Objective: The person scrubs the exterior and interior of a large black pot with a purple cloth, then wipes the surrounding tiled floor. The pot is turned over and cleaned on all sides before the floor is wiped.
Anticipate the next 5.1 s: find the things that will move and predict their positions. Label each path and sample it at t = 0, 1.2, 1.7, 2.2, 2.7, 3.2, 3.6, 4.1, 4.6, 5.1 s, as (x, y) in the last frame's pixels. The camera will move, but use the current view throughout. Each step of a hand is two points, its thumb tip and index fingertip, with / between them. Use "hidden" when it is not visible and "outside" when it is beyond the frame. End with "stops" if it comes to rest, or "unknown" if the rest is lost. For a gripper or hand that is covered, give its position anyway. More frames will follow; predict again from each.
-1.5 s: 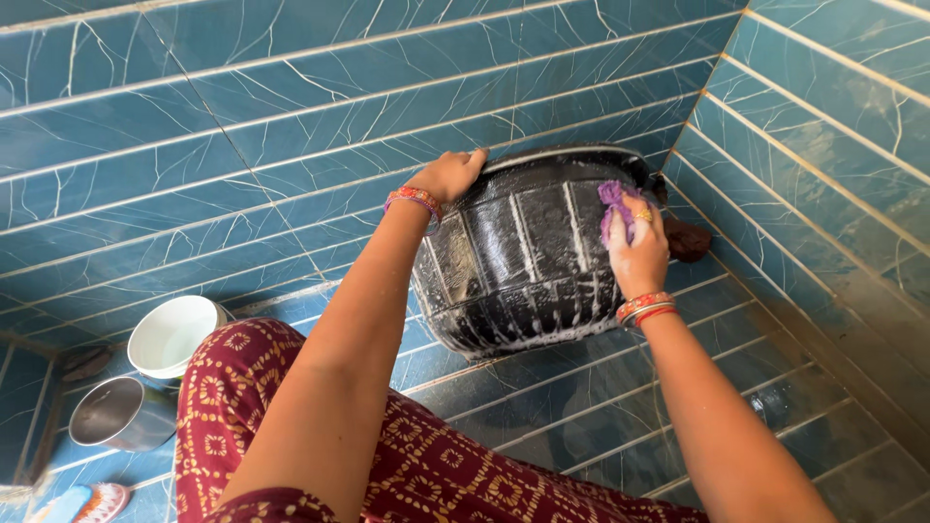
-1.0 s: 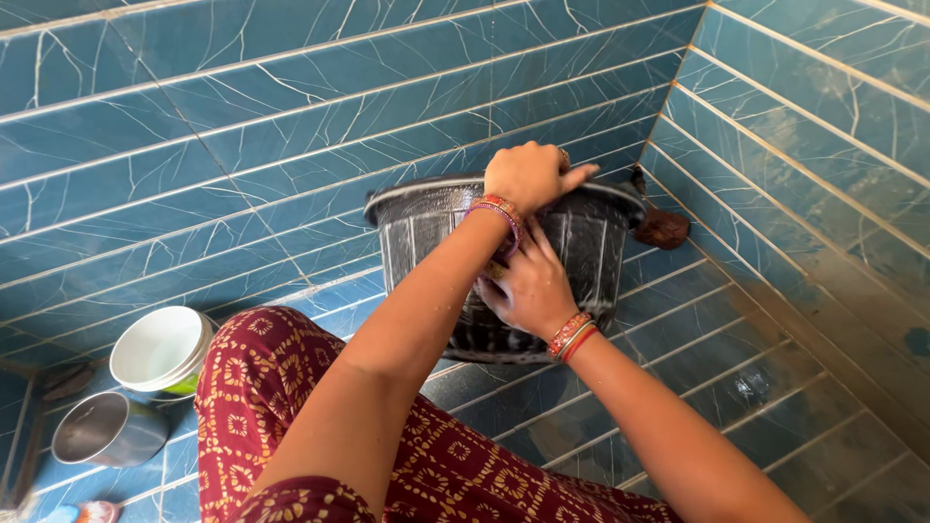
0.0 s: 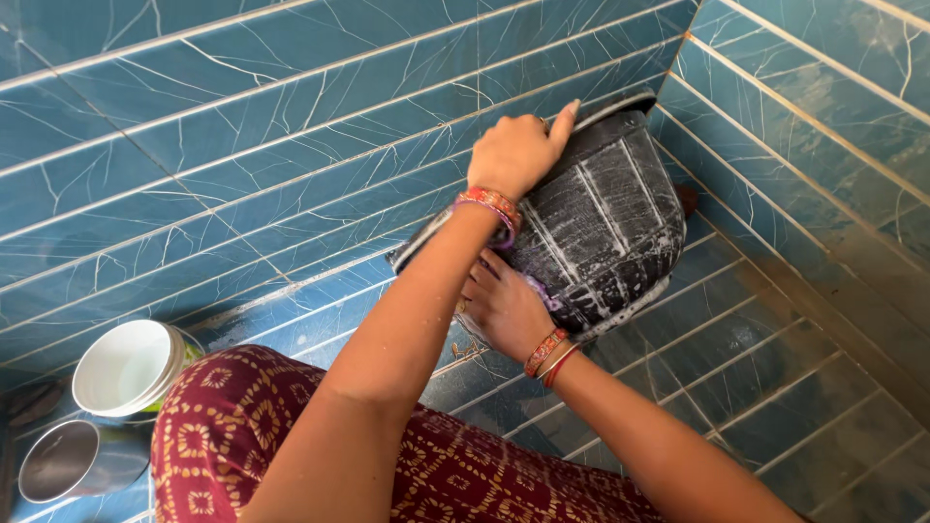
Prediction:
large black pot: (559, 232) (537, 222) (514, 235) (467, 263) (526, 240) (536, 250) (507, 239) (507, 226) (502, 227) (507, 218)
purple cloth: (535, 288) (456, 227) (608, 163) (500, 233) (583, 174) (464, 223) (623, 188) (509, 205) (600, 178) (468, 221)
left hand: (575, 109)/(540, 148) (486, 115)/(465, 163) (449, 120)/(435, 158) (581, 190)/(553, 156) (545, 135)/(512, 164) (536, 117)/(504, 148) (474, 120)/(451, 165) (498, 105)/(459, 140) (482, 115)/(451, 151) (492, 104)/(452, 134)
right hand: (463, 301)/(455, 279) (447, 283)/(426, 259) (607, 180)/(608, 150) (466, 292)/(460, 267) (554, 210)/(556, 174) (451, 267)/(448, 244) (623, 197)/(627, 176) (468, 281)/(451, 245) (603, 179)/(605, 156) (447, 294)/(428, 257)

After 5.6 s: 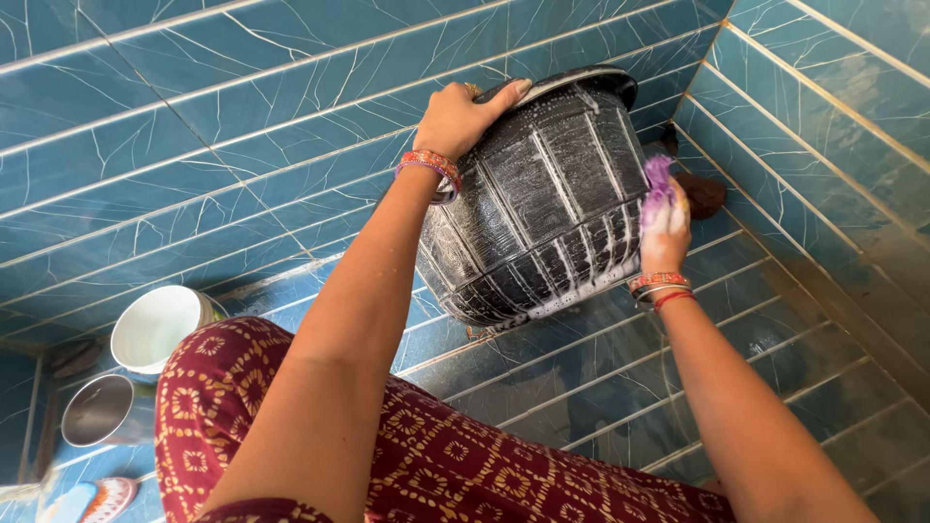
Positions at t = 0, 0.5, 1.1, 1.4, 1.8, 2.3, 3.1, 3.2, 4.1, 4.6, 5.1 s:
large black pot: (530, 203) (538, 196) (533, 215) (528, 213) (543, 211) (554, 240) (596, 255) (595, 244) (606, 243) (558, 230) (497, 231)
purple cloth: (657, 182) (462, 277) (664, 184) (615, 161) (526, 191) (714, 60) (525, 252) (498, 304) (485, 326) (528, 347) (685, 212)
left hand: (526, 87)/(484, 117) (540, 86)/(494, 113) (530, 105)/(488, 140) (545, 95)/(496, 116) (575, 95)/(525, 120) (569, 115)/(525, 157) (556, 143)/(559, 86) (556, 144)/(559, 81) (586, 127)/(622, 85) (501, 116)/(501, 87) (383, 176)/(368, 153)
right hand: (661, 187)/(665, 168) (472, 311)/(448, 297) (670, 185)/(674, 166) (585, 192)/(591, 162) (524, 235)/(518, 214) (709, 88)/(713, 70) (512, 266)/(512, 255) (499, 323)/(490, 312) (496, 342)/(485, 317) (524, 350)/(521, 336) (706, 190)/(686, 191)

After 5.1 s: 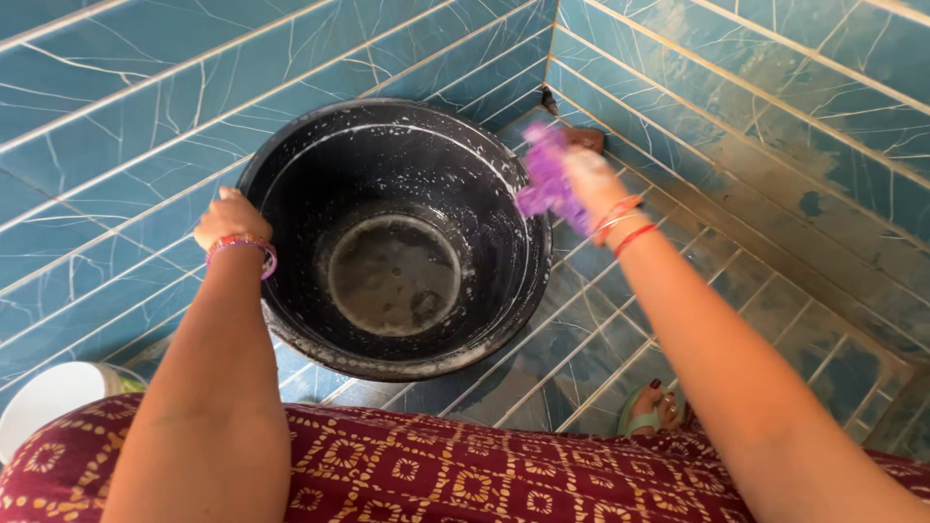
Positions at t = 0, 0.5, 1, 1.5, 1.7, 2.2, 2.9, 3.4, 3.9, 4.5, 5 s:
large black pot: (395, 240) (392, 264) stops
purple cloth: (549, 177) (707, 132) (801, 275) (761, 336) (670, 300) (849, 380) (837, 381) (729, 295) (833, 411) (861, 350) (661, 253)
left hand: (250, 219)/(225, 199) (255, 231)/(219, 202) (622, 214)/(632, 203) (596, 344)/(605, 300) (596, 354)/(603, 292) (596, 345)/(609, 291) (599, 340)/(615, 291) (598, 340)/(617, 291) (598, 340)/(619, 287) (611, 352)/(629, 283) (612, 348)/(631, 280)
right hand: (559, 152)/(545, 157) (695, 123)/(695, 115) (798, 249)/(808, 266) (682, 346)/(705, 317) (626, 326)/(625, 301) (789, 375)/(818, 370) (805, 364)/(857, 370) (714, 309)/(737, 288) (804, 402)/(863, 405) (794, 332)/(843, 329) (666, 277)/(664, 263)

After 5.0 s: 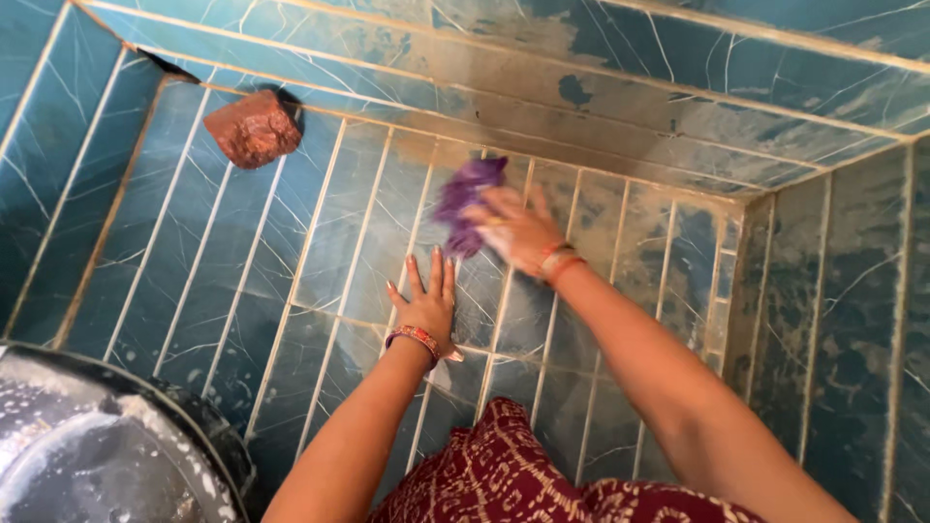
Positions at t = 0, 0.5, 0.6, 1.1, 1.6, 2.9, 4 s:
purple cloth: (468, 203) (632, 255) (534, 264) (646, 197) (715, 228) (466, 268) (470, 251)
left hand: (460, 362)/(447, 261) (460, 363)/(447, 259) (461, 361)/(447, 263) (460, 358)/(444, 254) (466, 357)/(452, 256) (462, 365)/(457, 276) (445, 373)/(434, 268)
right hand: (485, 236)/(477, 212) (583, 298)/(604, 269) (506, 320)/(519, 283) (632, 230)/(652, 205) (758, 208)/(763, 206) (485, 304)/(475, 269) (485, 285)/(485, 247)

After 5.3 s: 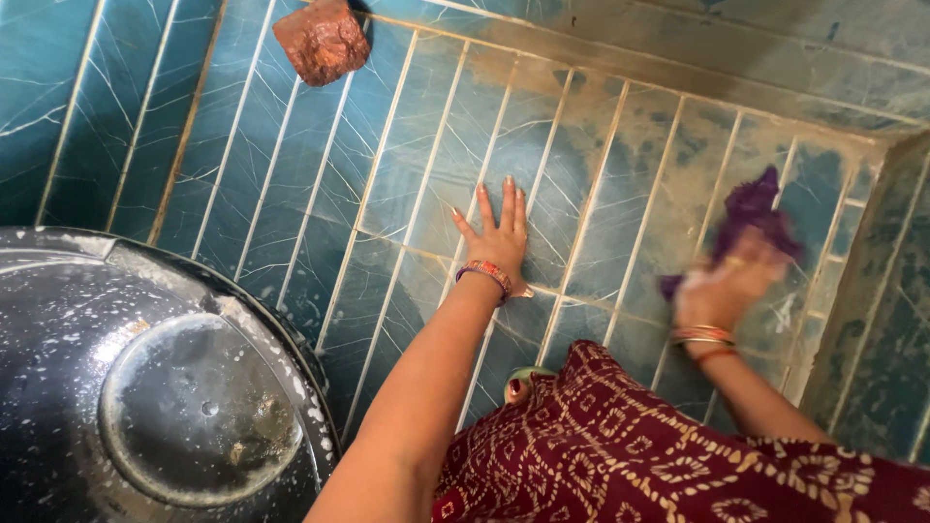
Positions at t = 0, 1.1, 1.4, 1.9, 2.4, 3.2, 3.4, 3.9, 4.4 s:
purple cloth: (753, 221) (663, 125) (568, 151) (830, 124) (570, 125) (804, 153) (742, 113) (627, 127) (553, 195)
left hand: (523, 301)/(516, 190) (525, 310)/(521, 195) (532, 308)/(531, 194) (543, 284)/(537, 167) (540, 286)/(533, 178) (530, 296)/(527, 178) (535, 294)/(530, 180) (540, 294)/(537, 180) (536, 286)/(530, 177)
right hand: (700, 254)/(747, 222) (641, 161)/(654, 138) (581, 194)/(558, 171) (813, 163)/(836, 135) (562, 177)/(552, 152) (802, 178)/(818, 152) (715, 128)/(729, 109) (659, 163)/(640, 136) (570, 256)/(576, 221)

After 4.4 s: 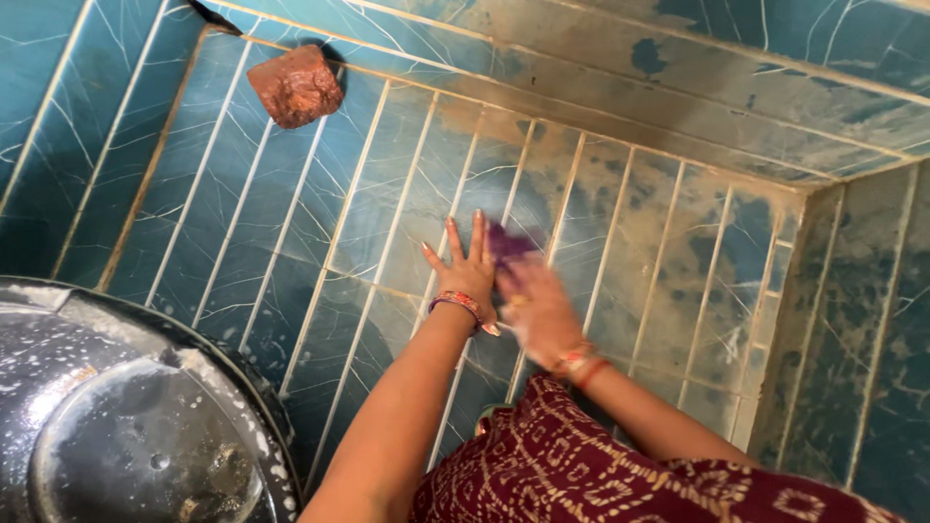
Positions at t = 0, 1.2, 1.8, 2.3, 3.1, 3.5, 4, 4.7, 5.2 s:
purple cloth: (509, 244) (586, 239) (596, 239) (713, 204) (589, 248) (708, 238) (535, 313) (544, 236) (713, 196)
right hand: (526, 302)/(531, 269) (586, 278)/(595, 277) (588, 279)/(592, 259) (677, 220)/(682, 203) (581, 294)/(579, 278) (696, 264)/(717, 242) (581, 326)/(558, 308) (564, 278)/(546, 249) (663, 231)/(692, 204)

